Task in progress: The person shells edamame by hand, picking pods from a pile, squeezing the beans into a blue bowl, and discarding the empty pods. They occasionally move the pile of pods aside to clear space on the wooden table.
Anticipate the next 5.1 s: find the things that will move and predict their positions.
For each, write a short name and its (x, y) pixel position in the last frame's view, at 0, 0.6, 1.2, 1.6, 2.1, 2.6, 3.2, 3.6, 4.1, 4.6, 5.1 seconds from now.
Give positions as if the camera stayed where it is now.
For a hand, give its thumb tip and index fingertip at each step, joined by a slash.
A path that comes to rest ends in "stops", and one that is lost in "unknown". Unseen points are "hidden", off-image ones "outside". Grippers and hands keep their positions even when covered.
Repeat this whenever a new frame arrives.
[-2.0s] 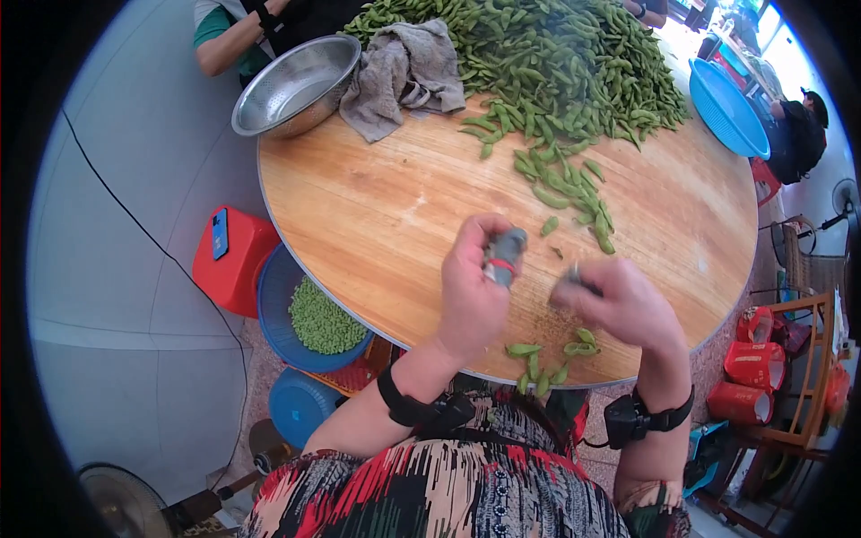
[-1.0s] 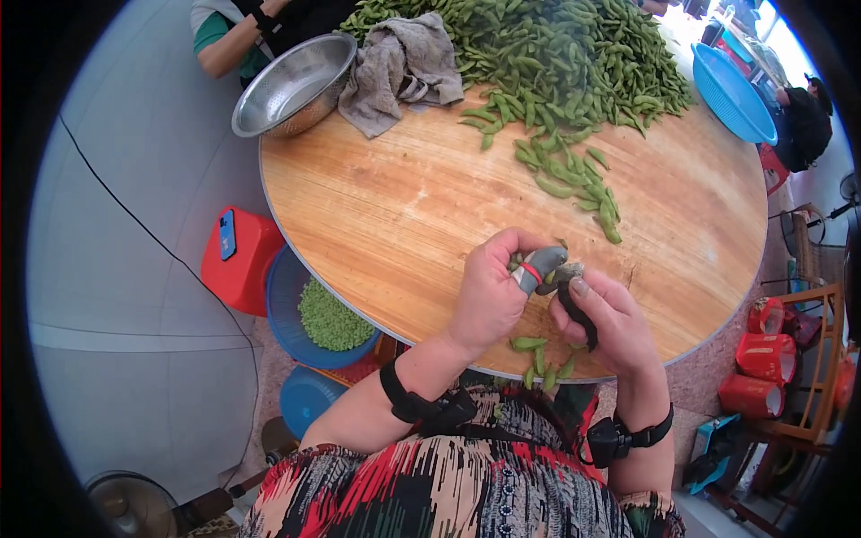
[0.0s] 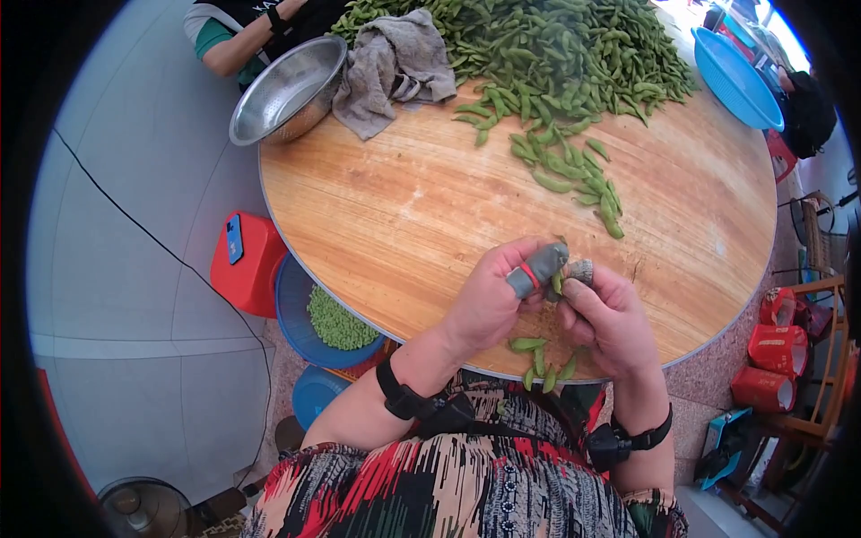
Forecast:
small black-handled shelling tool: (574, 307) (592, 290) (606, 274) (597, 271) (579, 254) (587, 238) (583, 250) (595, 293) (612, 275) (593, 312) (589, 313)
green edamame pod: (558, 277) (561, 271) (568, 274) (559, 279) (544, 275) (548, 255) (547, 268) hidden hidden hidden hidden
green edamame pod: (611, 225) (611, 225) (611, 225) (611, 225) (611, 225) (611, 225) (611, 225) (611, 225) (580, 259) (571, 265) (563, 267)
handful of shelled green beans: (520, 263) (530, 264) (533, 279) (532, 285) (522, 274) (512, 263) (374, 280) (294, 290) hidden hidden hidden
left hand: (559, 266)/(562, 265) (554, 269)/(563, 247) (559, 289)/(556, 258) (558, 293)/(556, 274) (523, 257)/(530, 250) (542, 266)/(539, 253) (545, 280)/(549, 276) (282, 267)/(283, 254) (486, 292)/(493, 261) (577, 256)/(578, 249) (559, 246)/(564, 265)
right hand: (571, 282)/(562, 295) (580, 265)/(575, 282) (578, 273)/(581, 281) (576, 267)/(573, 280) (550, 248)/(562, 267) (555, 235)/(566, 255) (555, 247)/(561, 266) (568, 311)/(591, 303) (591, 274)/(586, 280) (590, 283)/(580, 305) (576, 282)/(570, 293)

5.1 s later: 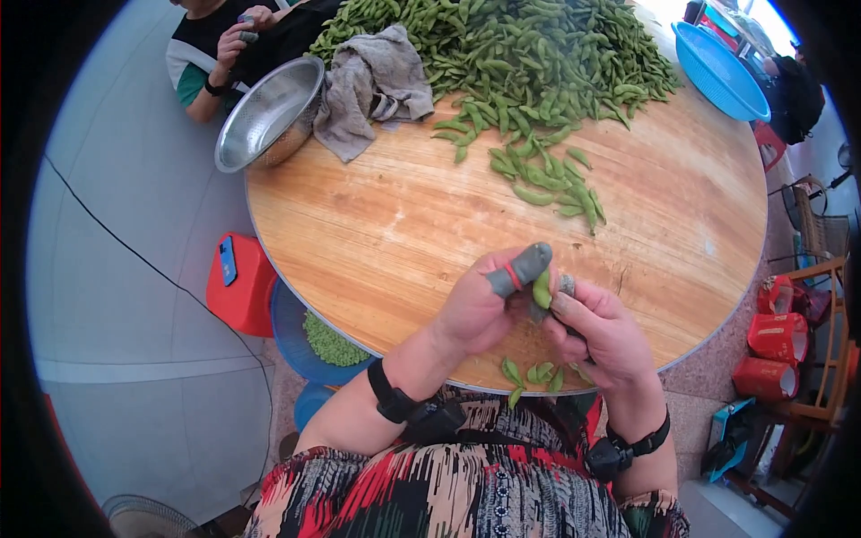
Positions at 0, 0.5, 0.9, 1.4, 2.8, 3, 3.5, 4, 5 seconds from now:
small black-handled shelling tool: (570, 330) (604, 331) (602, 290) (607, 341) (575, 326) (578, 333) (590, 314) (601, 297) (604, 248)
green edamame pod: (542, 286) (561, 279) (564, 291) (583, 288) hidden hidden hidden hidden hidden
green edamame pod: (588, 208) (588, 208) (588, 208) (588, 208) (550, 278) (555, 287) (552, 264) (560, 300) hidden
handful of shelled green beans: hidden hidden hidden hidden hidden hidden (529, 273) (543, 304) hidden
left hand: (538, 265)/(543, 283) (561, 298)/(564, 276) (567, 311)/(562, 255) (567, 320)/(575, 296) (547, 273)/(553, 264) (548, 284)/(557, 285) (557, 281)/(556, 257) (557, 312)/(566, 243) (513, 248)/(518, 246)
right hand: (557, 300)/(550, 311) (581, 300)/(573, 312) (581, 285)/(578, 283) (599, 278)/(596, 286) (572, 293)/(561, 312) (573, 296)/(559, 307) (574, 288)/(566, 300) (573, 298)/(577, 293) (580, 246)/(592, 236)

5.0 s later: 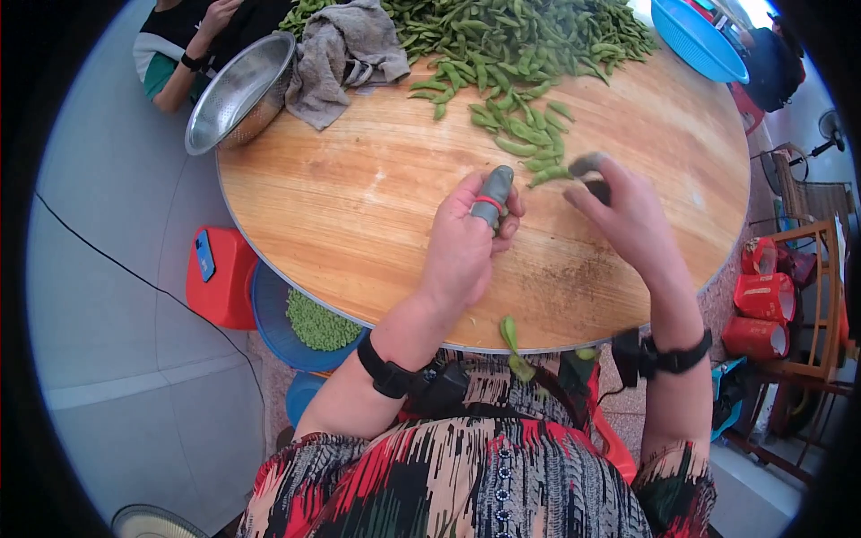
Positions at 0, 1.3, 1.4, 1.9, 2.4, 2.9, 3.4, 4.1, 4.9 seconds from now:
small black-handled shelling tool: (597, 191) (575, 273) (578, 274) (587, 252) (589, 215) (588, 197) (596, 289) (555, 170) (583, 258)
green edamame pod: (550, 175) (542, 228) (543, 227) (550, 203) (553, 207) (548, 199) (552, 234) hidden hidden
green edamame pod: hidden (539, 164) (539, 164) (539, 164) (539, 164) (539, 164) (539, 164) (540, 172) (543, 219)
handful of shelled green beans: hidden hidden hidden (517, 218) (520, 214) (512, 215) (530, 231) (484, 212) hidden
left hand: (505, 194)/(510, 191) (538, 221)/(545, 214) (536, 221)/(546, 210) (554, 226)/(543, 190) (552, 218)/(558, 183) (547, 211)/(540, 169) (567, 252)/(571, 225) (487, 180)/(499, 174) (536, 203)/(537, 198)
right hand: (573, 190)/(584, 181) (566, 236)/(547, 243) (569, 239)/(552, 242) (573, 213)/(568, 226) (562, 212)/(572, 218) (564, 200)/(561, 208) (582, 218)/(579, 231) (552, 180)/(570, 173) (574, 220)/(563, 244)

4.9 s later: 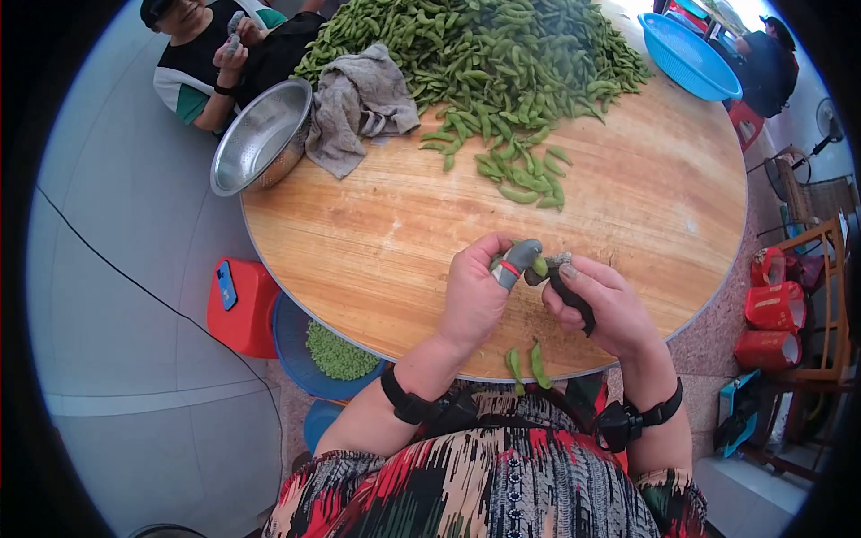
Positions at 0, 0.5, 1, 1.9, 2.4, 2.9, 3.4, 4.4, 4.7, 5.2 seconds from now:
small black-handled shelling tool: (573, 299) (577, 310) (581, 281) (603, 320) (586, 282) (573, 227) (569, 303) (570, 316) (579, 285) (583, 284)
green edamame pod: (540, 265) (546, 278) (537, 267) (554, 282) hidden hidden hidden hidden hidden hidden
green edamame pod: (549, 203) (549, 203) (549, 203) (549, 203) (549, 203) (557, 222) (544, 271) (550, 294) (552, 285) (551, 285)
handful of shelled green beans: hidden hidden (522, 272) (532, 291) (516, 272) (501, 254) hidden hidden hidden hidden
left hand: (532, 252)/(533, 247) (538, 264)/(546, 268) (558, 277)/(552, 266) (563, 293)/(566, 276) (507, 244)/(509, 227) (523, 255)/(530, 231) (528, 260)/(528, 252) (536, 282)/(546, 272) (544, 275)/(552, 266) (544, 272)/(545, 277)
right hand: (565, 266)/(556, 288) (563, 278)/(551, 285) (560, 283)/(557, 291) (581, 272)/(587, 283) (559, 311)/(584, 310) (564, 232)/(581, 232) (556, 274)/(554, 297) (564, 282)/(545, 291) (560, 285)/(551, 284) (562, 288)/(559, 303)

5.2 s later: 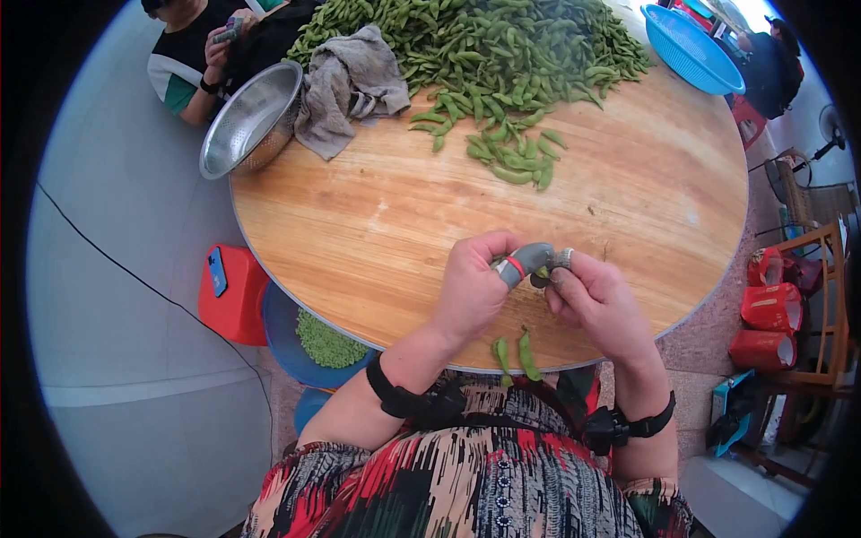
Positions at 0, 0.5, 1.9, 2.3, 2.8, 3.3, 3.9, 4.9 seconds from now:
small black-handled shelling tool: (576, 271) (581, 271) (549, 192) (555, 213) (564, 243) (573, 279) (554, 193) (566, 245)
green edamame pod: (542, 270) (544, 252) hidden hidden hidden hidden hidden hidden
green edamame pod: hidden hidden hidden (539, 235) (532, 255) (533, 253) (553, 271) (562, 324)
green edamame pod: hidden hidden hidden (545, 199) (545, 199) (545, 199) (546, 200) (536, 263)
handful of shelled green beans: hidden (510, 256) (489, 253) (489, 246) (490, 237) (512, 254) hidden (498, 254)
left hand: (535, 257)/(536, 262) (548, 260)/(541, 249) (493, 214)/(510, 222) (519, 239)/(536, 218) (519, 243)/(519, 233) (545, 260)/(542, 251) (530, 263)/(548, 246) (537, 252)/(536, 244)
right hand: (553, 274)/(550, 291) (560, 263)/(559, 278) (549, 200)/(548, 186) (544, 235)/(547, 255) (541, 256)/(535, 278) (552, 263)/(546, 273) (554, 201)/(561, 186) (554, 269)/(540, 279)

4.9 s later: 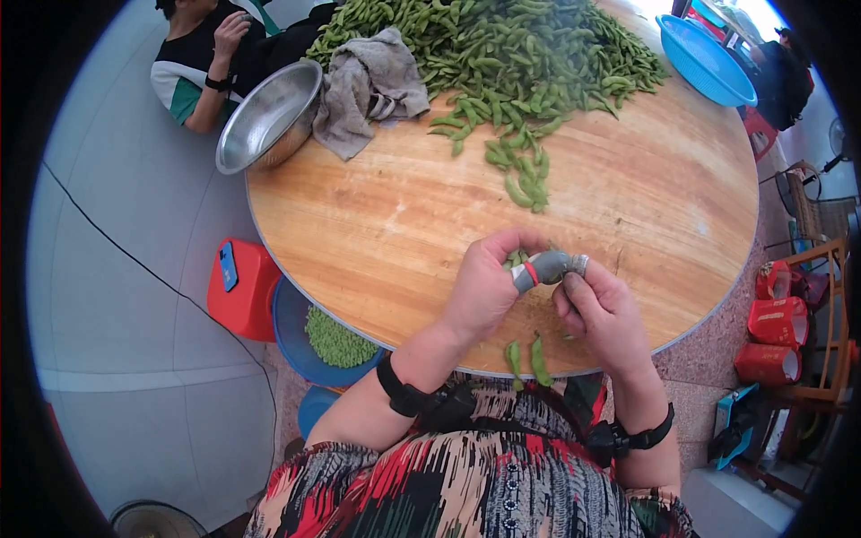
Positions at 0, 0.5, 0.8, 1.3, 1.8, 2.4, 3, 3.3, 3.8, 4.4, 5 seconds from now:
small black-handled shelling tool: (581, 253) (585, 283) (593, 249) (618, 268) (607, 265) (624, 266) (580, 303) (583, 313) (588, 300) (595, 263) (602, 258)
green edamame pod: (552, 269) (549, 259) (538, 253) (578, 289) (572, 277) (566, 244) (566, 244) (566, 244) (566, 244) hidden hidden
green edamame pod: (558, 225) (558, 225) (558, 225) (586, 246) (593, 236) (601, 224) (550, 240) (560, 258) (560, 225) (560, 255) (573, 263)
handful of shelled green beans: (515, 260) (526, 260) (526, 261) (525, 261) (524, 261) (519, 258) (504, 252) (512, 252) (524, 251) (540, 274) (531, 256)
left hand: (553, 259)/(553, 251) (565, 275)/(560, 262) (530, 246)/(537, 234) (565, 294)/(579, 269) (554, 271)/(558, 257) (553, 263)/(557, 237) (542, 247)/(545, 239) (550, 271)/(556, 271) (556, 262)/(557, 228) (558, 291)/(555, 225) (554, 269)/(558, 246)
right hand: (568, 276)/(555, 285) (563, 275)/(561, 279) (570, 251)/(575, 250) (592, 266)/(597, 270) (591, 258)/(579, 259) (597, 265)/(594, 262) (575, 274)/(559, 288) (575, 284)/(562, 287) (578, 264)/(569, 269) (572, 260)/(572, 262) (583, 250)/(581, 256)

